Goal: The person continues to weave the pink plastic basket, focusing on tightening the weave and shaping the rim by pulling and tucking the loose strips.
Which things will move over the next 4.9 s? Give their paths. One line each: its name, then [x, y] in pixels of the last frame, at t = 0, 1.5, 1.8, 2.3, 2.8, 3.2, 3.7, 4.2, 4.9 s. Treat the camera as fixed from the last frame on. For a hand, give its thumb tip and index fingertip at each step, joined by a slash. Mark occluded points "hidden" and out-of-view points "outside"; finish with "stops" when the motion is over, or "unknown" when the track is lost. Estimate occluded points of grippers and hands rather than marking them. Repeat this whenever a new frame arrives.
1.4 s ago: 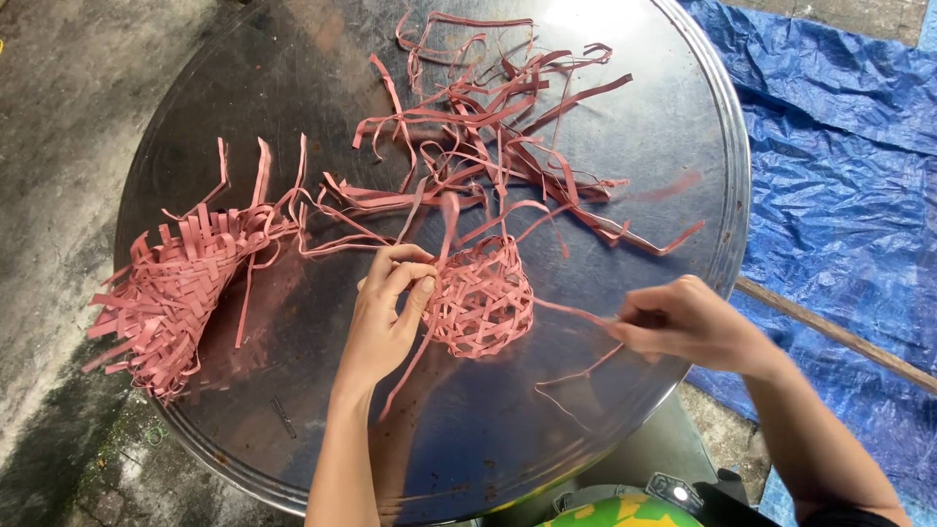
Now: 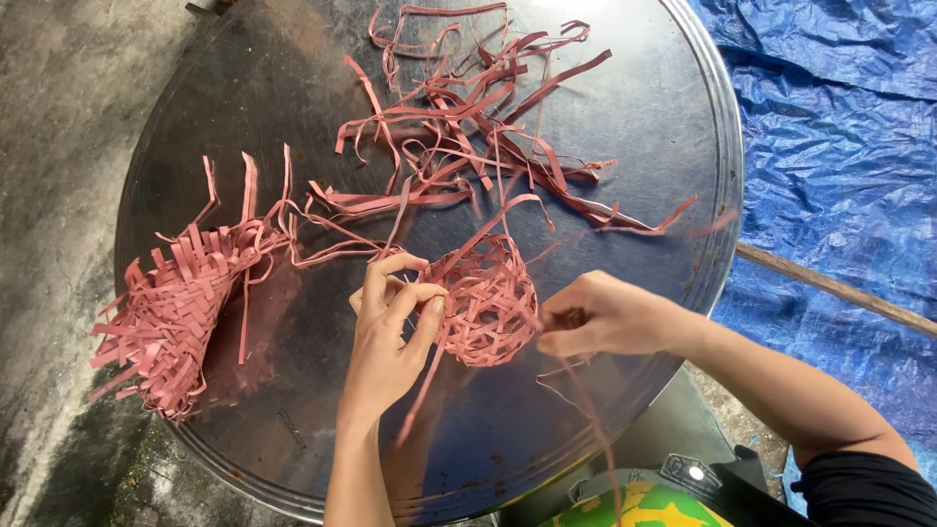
small pink open-weave basket: [482, 303] [477, 295] [479, 299] [459, 290] [446, 292] [452, 300] [443, 319] [451, 328] [449, 324]
left hand: [441, 303]/[445, 301] [469, 321]/[480, 301] [460, 321]/[467, 296] [466, 315]/[438, 253] [447, 286]/[445, 279] [432, 297]/[431, 292] [420, 311]/[423, 309] [424, 314]/[428, 308] [440, 317]/[440, 294]
right hand: [543, 348]/[556, 358] [531, 310]/[569, 330] [522, 304]/[561, 320] [492, 276]/[526, 297] [475, 281]/[486, 290] [483, 279]/[487, 285] [591, 308]/[612, 323] [521, 307]/[514, 304] [681, 313]/[654, 299]

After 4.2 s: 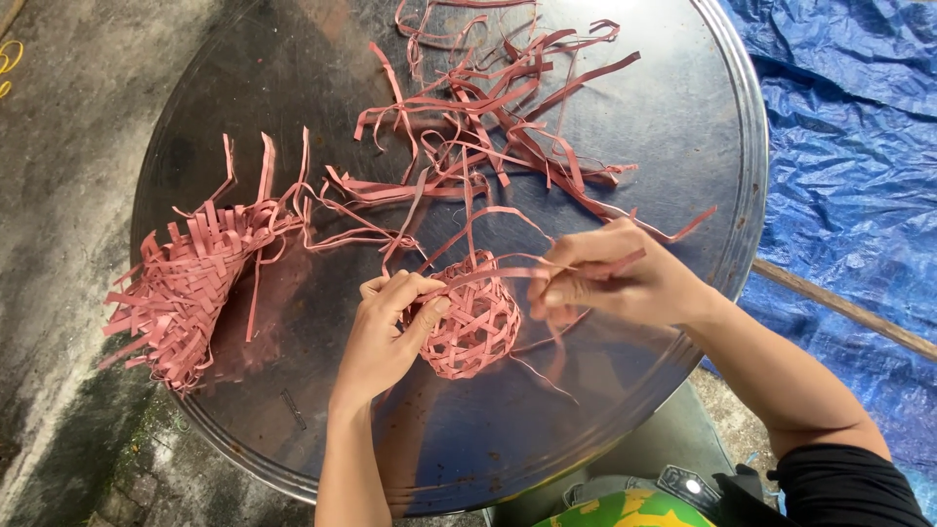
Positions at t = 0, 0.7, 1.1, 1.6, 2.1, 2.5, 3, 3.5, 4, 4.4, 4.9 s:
small pink open-weave basket: [470, 319] [467, 316] [470, 294] [464, 269] [449, 255] [461, 254] [452, 258] [477, 275] [479, 303] [493, 326] [500, 332]
left hand: [443, 304]/[446, 298] [459, 308]/[460, 284] [486, 319]/[488, 301] [485, 302]/[485, 300] [484, 289]/[493, 266] [488, 306]/[493, 280] [485, 309]/[485, 306] [466, 299]/[449, 309] [456, 296]/[444, 297] [473, 308]/[459, 304] [485, 313]/[473, 307]
right hand: [545, 302]/[538, 300] [706, 321]/[679, 306] [770, 358]/[732, 338] [740, 384]/[709, 371] [693, 426]/[656, 391] [680, 407]/[635, 395] [673, 400]/[642, 384] [611, 367]/[588, 333] [660, 388]/[639, 406] [588, 210]/[584, 220] [503, 263]/[500, 262]

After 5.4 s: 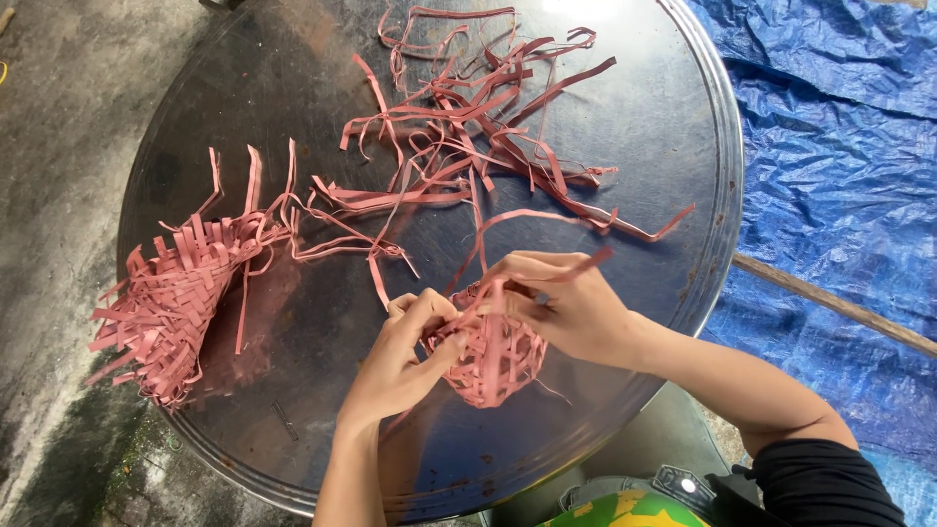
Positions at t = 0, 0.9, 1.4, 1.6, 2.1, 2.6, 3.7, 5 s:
small pink open-weave basket: [492, 348] [479, 375] [482, 365] [483, 366] [486, 378] [494, 394] [465, 346] [473, 346]
left hand: [460, 336]/[456, 336] [475, 371]/[437, 364] [478, 368]/[444, 362] [481, 372]/[449, 363] [483, 379]/[453, 365] [491, 388]/[489, 365] [456, 347]/[407, 344] [467, 368]/[460, 318]
right hand: [481, 295]/[487, 294] [483, 370]/[477, 326] [516, 378]/[520, 375] [511, 364]/[514, 352] [506, 346]/[468, 356] [470, 365]/[478, 360] [561, 390]/[599, 401] [544, 367]/[568, 388]

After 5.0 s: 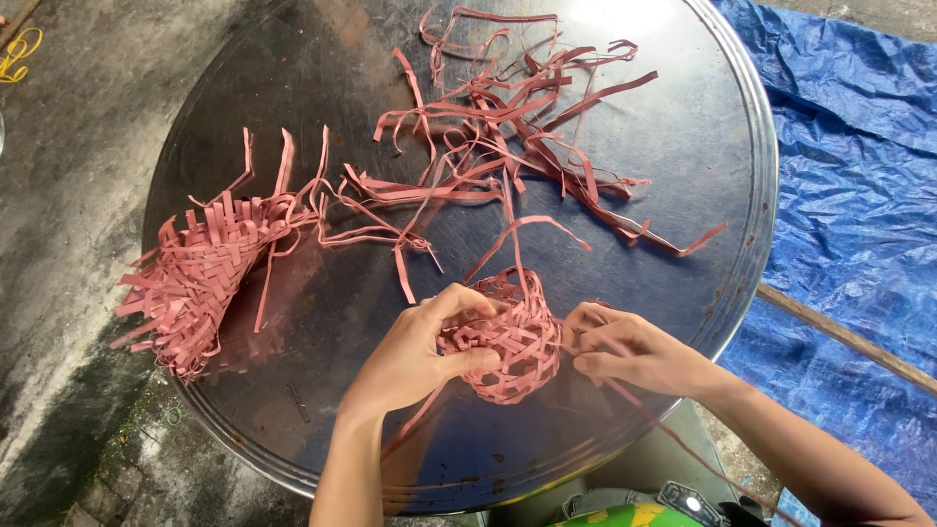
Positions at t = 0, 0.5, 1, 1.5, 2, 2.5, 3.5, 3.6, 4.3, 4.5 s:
small pink open-weave basket: [504, 340] [508, 345] [511, 340] [508, 346] [508, 348] [506, 346] [495, 351] [495, 352] [488, 349] [485, 350]
left hand: [498, 360]/[494, 311] [479, 370]/[505, 334] [474, 358]/[500, 329] [498, 347]/[483, 333] [491, 327]/[483, 347] [488, 314]/[481, 350] [476, 298]/[489, 343] [464, 305]/[490, 326] [483, 367]/[491, 339] [484, 368]/[492, 341]
right hand: [572, 366]/[593, 389] [578, 364]/[601, 387] [578, 363]/[582, 329] [519, 290]/[514, 282] [517, 299]/[516, 291] [500, 312]/[520, 260] [477, 350]/[476, 334] [482, 346]/[480, 333] [496, 357]/[501, 346] [504, 354]/[503, 344]

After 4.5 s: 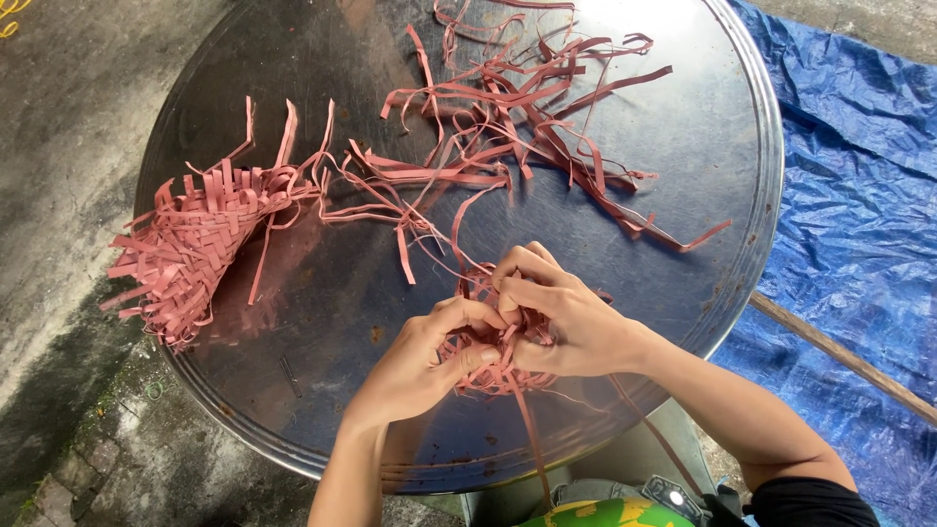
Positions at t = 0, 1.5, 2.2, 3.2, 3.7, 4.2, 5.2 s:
small pink open-weave basket: [498, 334] [506, 330] [500, 318] [497, 305] [497, 302] [489, 301] [483, 312]
left hand: [495, 352]/[504, 326] [482, 357]/[494, 305] [528, 376]/[482, 310] [520, 361]/[481, 298] [522, 357]/[484, 297] [498, 340]/[464, 271] [463, 286]/[451, 301]
right hand: [517, 339]/[518, 328] [509, 318]/[508, 306] [500, 313]/[496, 305] [499, 306]/[497, 290] [501, 285]/[494, 278] [501, 285]/[500, 233] [477, 282]/[477, 253]

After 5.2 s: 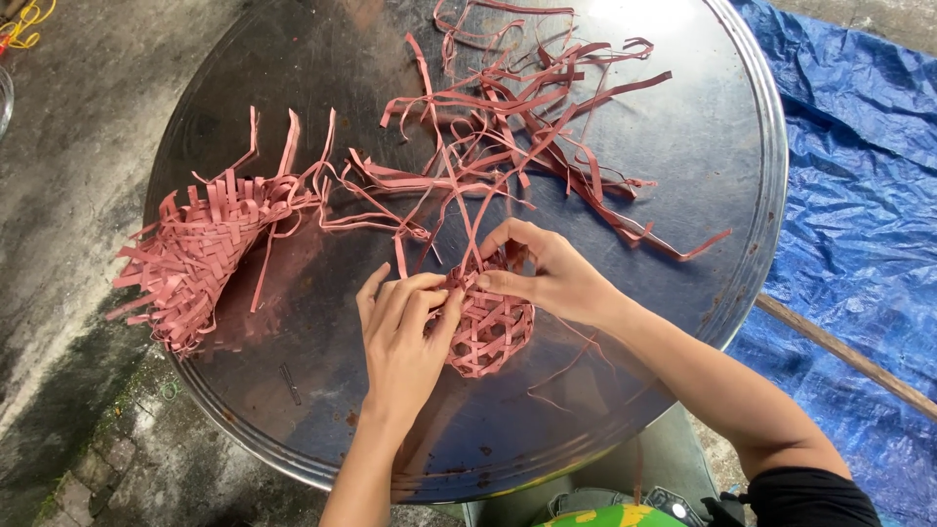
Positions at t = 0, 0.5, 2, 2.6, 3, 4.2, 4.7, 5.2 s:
small pink open-weave basket: [482, 316] [482, 324] [480, 332] [483, 336] [481, 336] [491, 347] [497, 350] [500, 354]
left hand: [461, 290]/[449, 305] [464, 297]/[460, 301] [463, 311]/[470, 306] [463, 318]/[474, 320] [464, 318]/[476, 320] [464, 320]/[478, 324] [473, 320]/[470, 329] [475, 324]/[465, 336]
right hand: [475, 286]/[477, 257] [473, 284]/[462, 278] [474, 314]/[463, 312] [481, 312]/[469, 316] [478, 320]/[470, 316] [499, 296]/[498, 288] [493, 281]/[487, 276] [488, 275]/[488, 276]

